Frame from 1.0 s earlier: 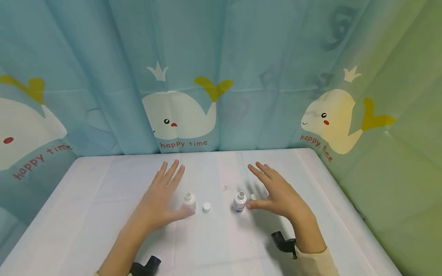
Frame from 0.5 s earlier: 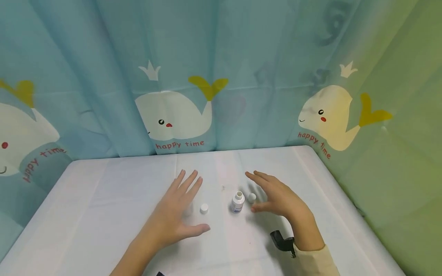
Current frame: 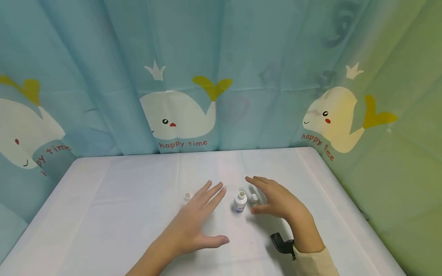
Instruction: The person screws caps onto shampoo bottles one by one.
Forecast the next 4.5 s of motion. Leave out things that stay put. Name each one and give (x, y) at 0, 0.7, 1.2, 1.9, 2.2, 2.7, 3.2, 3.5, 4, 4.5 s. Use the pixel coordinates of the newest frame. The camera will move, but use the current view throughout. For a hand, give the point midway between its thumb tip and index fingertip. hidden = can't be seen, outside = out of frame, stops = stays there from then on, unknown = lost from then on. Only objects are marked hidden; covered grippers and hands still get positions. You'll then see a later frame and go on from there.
small white labeled bottle: (240, 202) (240, 202) (240, 202) (240, 200) (240, 200) (239, 197) (234, 197) (230, 200) (228, 201) (227, 201)
white screw cap: (254, 198) (254, 198) (254, 198) (254, 199) (255, 196) (254, 189) (246, 185) (244, 185) (239, 190) (238, 192)
left hand: (227, 215) (236, 203) (240, 198) (242, 198) (242, 201) (242, 198) (238, 199) (236, 201) stops
right hand: (250, 196) (249, 199) (248, 204) (253, 205) (253, 199) (253, 191) (247, 187) (243, 187) (235, 191) (237, 193)

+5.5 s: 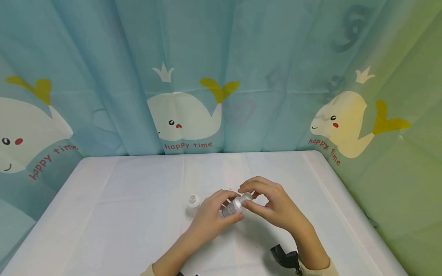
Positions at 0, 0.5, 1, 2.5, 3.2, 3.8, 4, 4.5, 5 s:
small white labeled bottle: (232, 207) (231, 206) (231, 206) (228, 207) (229, 207) (247, 205) (252, 203) stops
white screw cap: (247, 198) (245, 197) (245, 198) (244, 200) (243, 198) (254, 194) stops
left hand: (242, 207) (241, 206) (240, 206) (239, 207) (239, 205) (233, 197) (221, 192) (188, 194) (185, 200)
right hand: (241, 200) (241, 199) (241, 202) (238, 201) (237, 201) (248, 195) (252, 195) (244, 193) (211, 199)

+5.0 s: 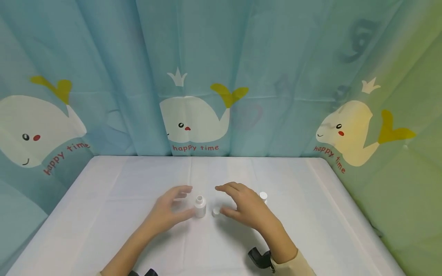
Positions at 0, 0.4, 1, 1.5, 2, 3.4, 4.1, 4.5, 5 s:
white screw cap: (215, 212) (215, 212) (217, 211) (222, 199) (216, 202) stops
left hand: (193, 200) (198, 205) (202, 207) (205, 202) (210, 210) stops
right hand: (218, 200) (211, 208) (214, 216) (221, 201) (216, 203) (212, 205) stops

